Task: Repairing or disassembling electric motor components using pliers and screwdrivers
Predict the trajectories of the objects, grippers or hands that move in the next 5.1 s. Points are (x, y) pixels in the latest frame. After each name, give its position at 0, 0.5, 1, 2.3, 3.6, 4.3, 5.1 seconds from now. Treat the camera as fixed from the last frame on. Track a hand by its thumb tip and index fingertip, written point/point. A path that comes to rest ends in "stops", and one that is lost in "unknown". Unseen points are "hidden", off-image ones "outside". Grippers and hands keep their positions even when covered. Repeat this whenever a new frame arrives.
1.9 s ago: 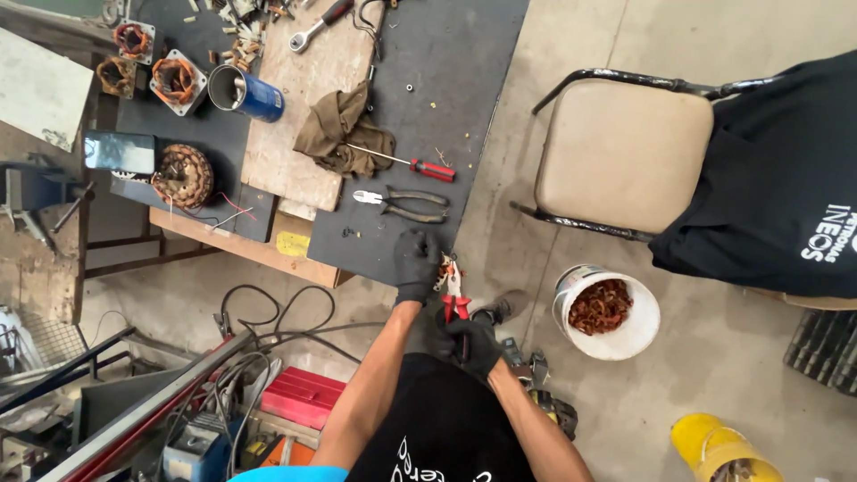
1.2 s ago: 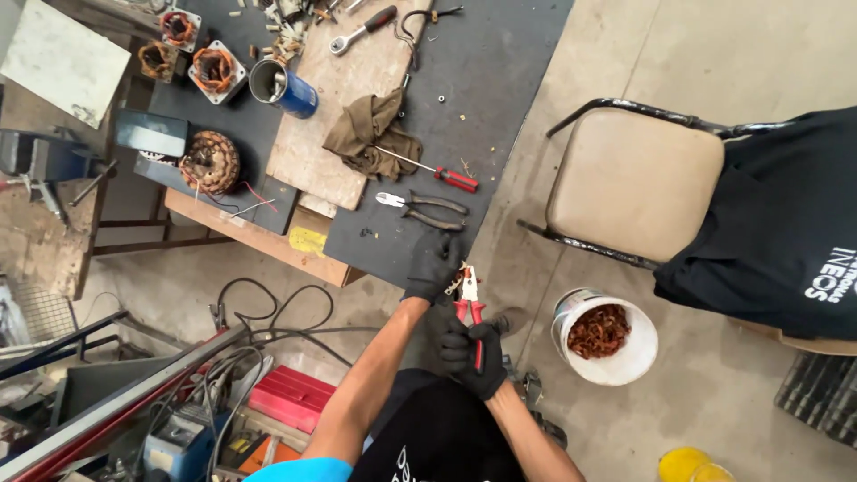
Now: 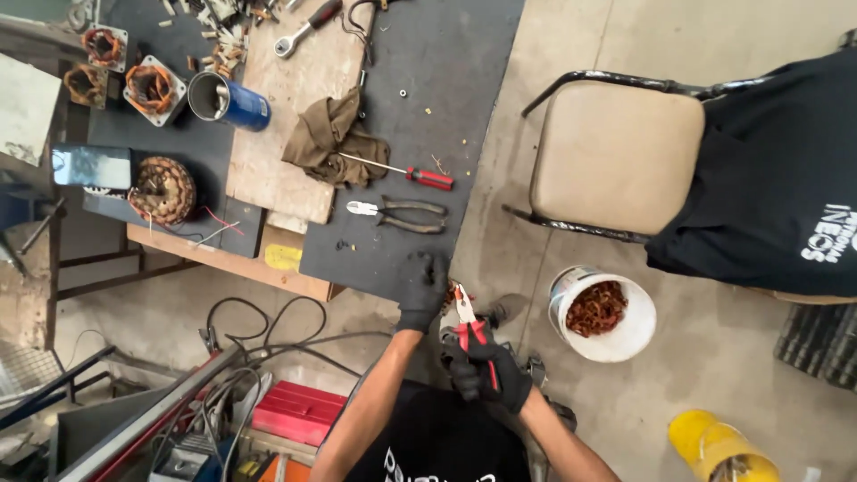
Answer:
right hand: (469, 347)/(462, 355) (471, 354)/(460, 348) (459, 356)/(455, 319) (448, 351)/(464, 337) (445, 338)/(447, 334) (448, 360)/(469, 313) (439, 349)/(456, 325)

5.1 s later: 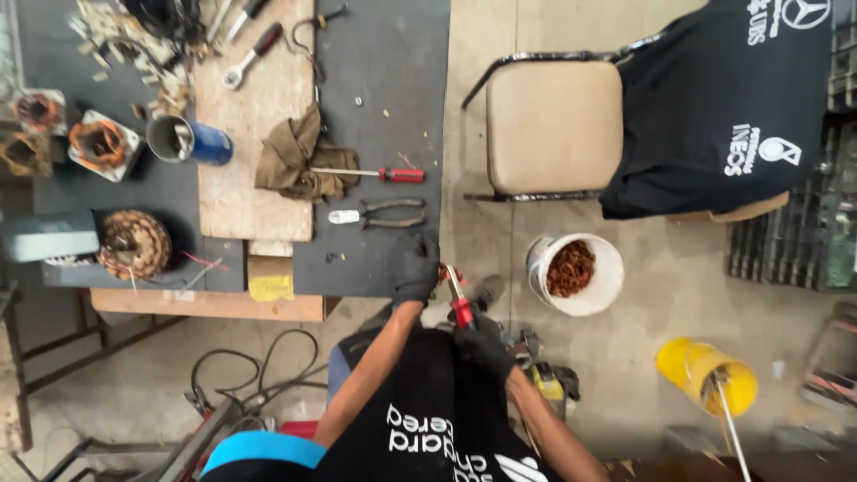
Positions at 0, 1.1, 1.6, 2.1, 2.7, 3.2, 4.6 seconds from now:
clump of copper wire: hidden hidden hidden hidden (463, 263) (464, 263) (443, 275)
left hand: (429, 230)/(431, 254) (428, 232)/(425, 247) (429, 232)/(425, 250) (427, 228)/(429, 246) (427, 226)/(435, 248) (449, 242)/(457, 257) (426, 234)/(428, 250)
right hand: (449, 330)/(458, 306) (454, 318)/(459, 309) (460, 338)/(464, 307) (452, 343)/(451, 314) (458, 301)/(475, 288) (462, 316)/(476, 302) (437, 314)/(439, 307)

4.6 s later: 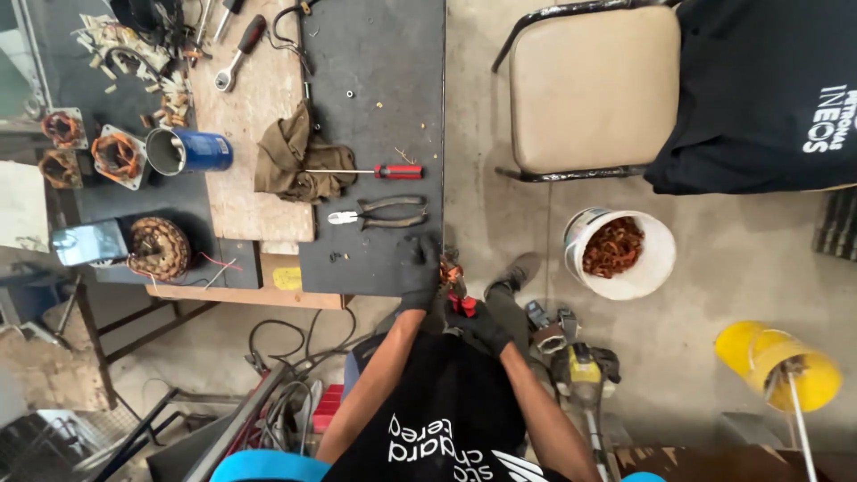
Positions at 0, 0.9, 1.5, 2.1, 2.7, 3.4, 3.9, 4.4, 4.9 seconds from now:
red-handled pliers: (461, 300) (526, 318) (661, 335) (709, 315) (670, 309) (392, 256) (368, 269) stops
small motor stator with copper windings: (445, 272) (442, 277) (445, 273) (440, 267) (428, 266) (350, 332) (353, 317) (380, 308) (384, 325)
clump of copper wire: (454, 274) (527, 278) (666, 314) (678, 269) hidden hidden hidden hidden hidden
left hand: (425, 241)/(428, 256) (430, 246)/(436, 265) (431, 239)/(435, 254) (413, 238)/(417, 256) (391, 245)/(410, 255) (323, 325)/(339, 313) (317, 317)/(332, 305) (350, 272)/(360, 274) (353, 285)/(350, 272)
right hand: (446, 316)/(449, 309) (520, 345)/(520, 331) (643, 368)/(648, 361) (718, 352)/(718, 341) (688, 345)/(684, 341) (421, 284)/(406, 257) (350, 322)/(347, 246) (384, 234)/(371, 206) (348, 289)/(331, 270)

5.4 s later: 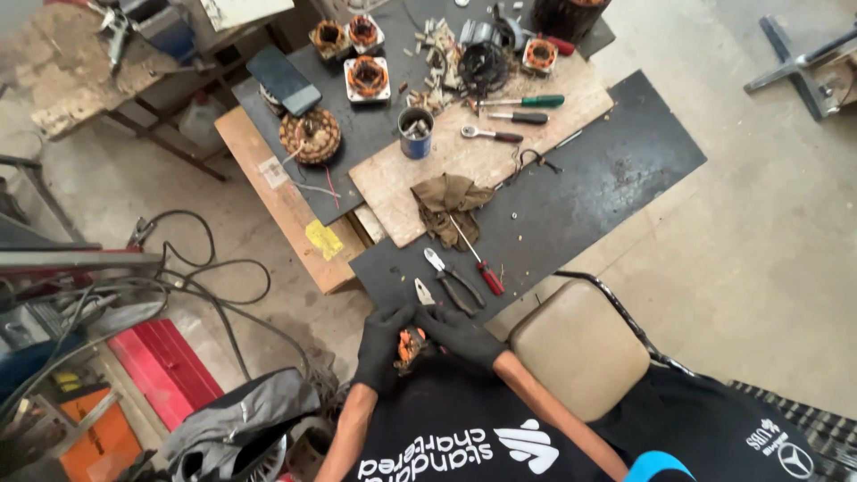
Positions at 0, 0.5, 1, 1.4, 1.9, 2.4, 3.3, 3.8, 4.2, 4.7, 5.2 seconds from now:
red-handled pliers: (428, 303) (428, 307) (487, 273) (534, 229) stops
black-handled cutting pliers: (447, 274) (447, 274) (447, 274) (447, 274) (444, 273) (454, 326) (457, 316) (458, 307) (445, 313) (437, 317) (431, 314)
small motor stator with copper windings: (411, 345) (368, 349) (360, 330) (388, 318) (414, 294) (408, 305) (405, 304) (404, 308) (399, 305) (395, 299) (392, 293)
left hand: (416, 307)/(416, 311) (377, 339)/(373, 323) (357, 308)/(370, 314) (386, 319)/(381, 301) (419, 306)/(404, 275) (395, 316)/(408, 284) (395, 314)/(399, 287) (419, 326)/(395, 300) (413, 318)/(399, 290) (409, 312)/(397, 285) (396, 297)/(394, 268)
right hand: (411, 319)/(410, 321) (413, 332)/(444, 320) (477, 289)/(495, 306) (515, 246)/(544, 246) (438, 286)/(454, 270) (449, 332)/(453, 318) (472, 328)/(457, 313) (460, 317)/(452, 307) (451, 322)/(445, 309) (444, 341)/(434, 315) (449, 328)/(427, 310)

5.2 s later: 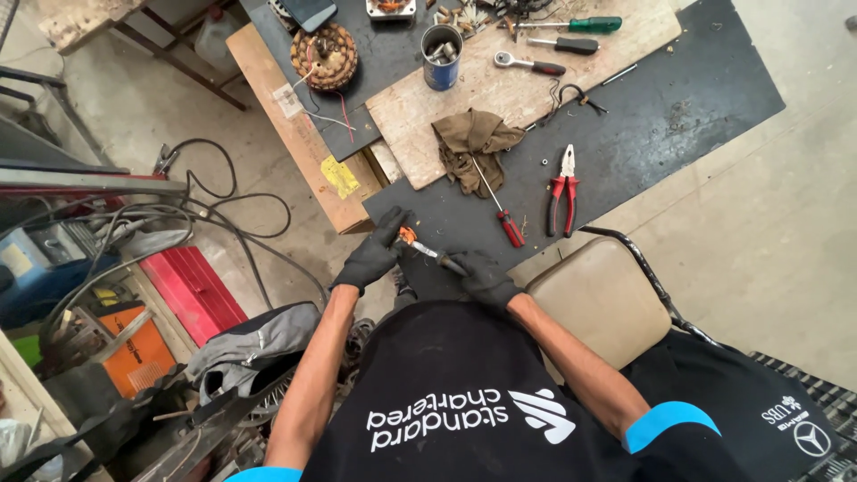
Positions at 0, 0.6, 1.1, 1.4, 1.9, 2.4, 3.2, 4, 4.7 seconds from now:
black-handled cutting pliers: (443, 261) (445, 260) (455, 269) (457, 272) (459, 275) (458, 278) (453, 280) (463, 281) (463, 270)
small motor stator with copper windings: (404, 237) (407, 240) (417, 252) (420, 257) (423, 260) (423, 263) (418, 256) (421, 256) (415, 250)
left hand: (408, 241)/(408, 211) (415, 250)/(413, 215) (426, 269)/(424, 228) (431, 270)/(426, 232) (433, 273)/(432, 235) (433, 273)/(432, 238) (424, 261)/(411, 231) (423, 255)/(414, 232) (432, 269)/(415, 231)
right hand: (462, 277)/(441, 257) (465, 285)/(444, 260) (460, 291)/(459, 271) (456, 291)/(460, 274) (461, 293)/(463, 274) (463, 299)/(466, 275) (454, 304)/(459, 276) (465, 286)/(460, 269) (472, 285)/(467, 269)

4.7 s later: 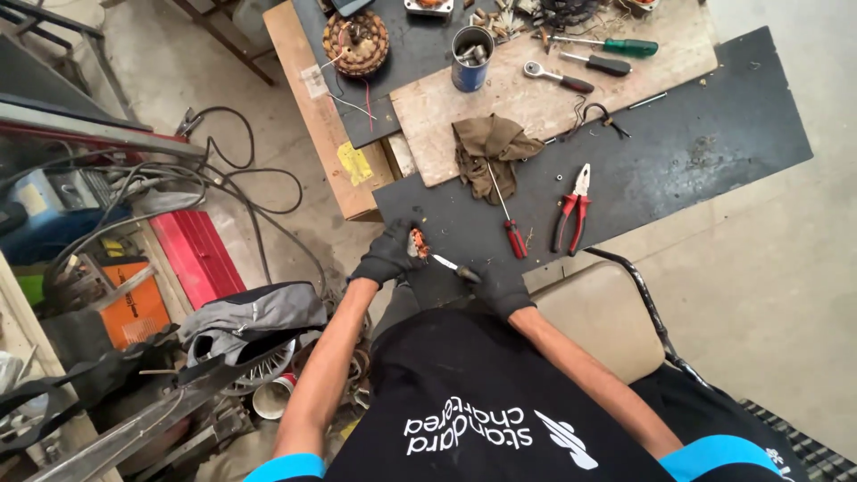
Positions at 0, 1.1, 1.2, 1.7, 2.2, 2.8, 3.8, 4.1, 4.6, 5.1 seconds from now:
black-handled cutting pliers: (461, 270) (448, 270) (447, 271) (449, 275) (448, 282) (457, 259) (463, 229) (462, 236) (455, 241) (455, 241)
red-handled screwdriver: (509, 221) (509, 221) (509, 221) (509, 221) (509, 221) (509, 221) (509, 221) (509, 221) (499, 220) (453, 327)
small motor stator with copper windings: (416, 244) (418, 246) (416, 248) (418, 255) (419, 258) (414, 260) (391, 256) (400, 260) (398, 242) (401, 222)
left hand: (430, 265)/(419, 225) (433, 269)/(417, 229) (433, 270)/(414, 230) (435, 270)/(415, 232) (433, 276)/(420, 239) (431, 284)/(422, 246) (365, 243)/(396, 243) (381, 244)/(404, 247) (365, 233)/(407, 236) (377, 224)/(406, 211)
right hand: (468, 287)/(465, 270) (443, 286)/(450, 263) (444, 287)/(451, 264) (448, 289)/(449, 263) (452, 300)/(448, 273) (466, 263)/(453, 245) (460, 240)/(473, 211) (467, 232)/(485, 213) (496, 232)/(496, 223) (456, 347)/(452, 310)

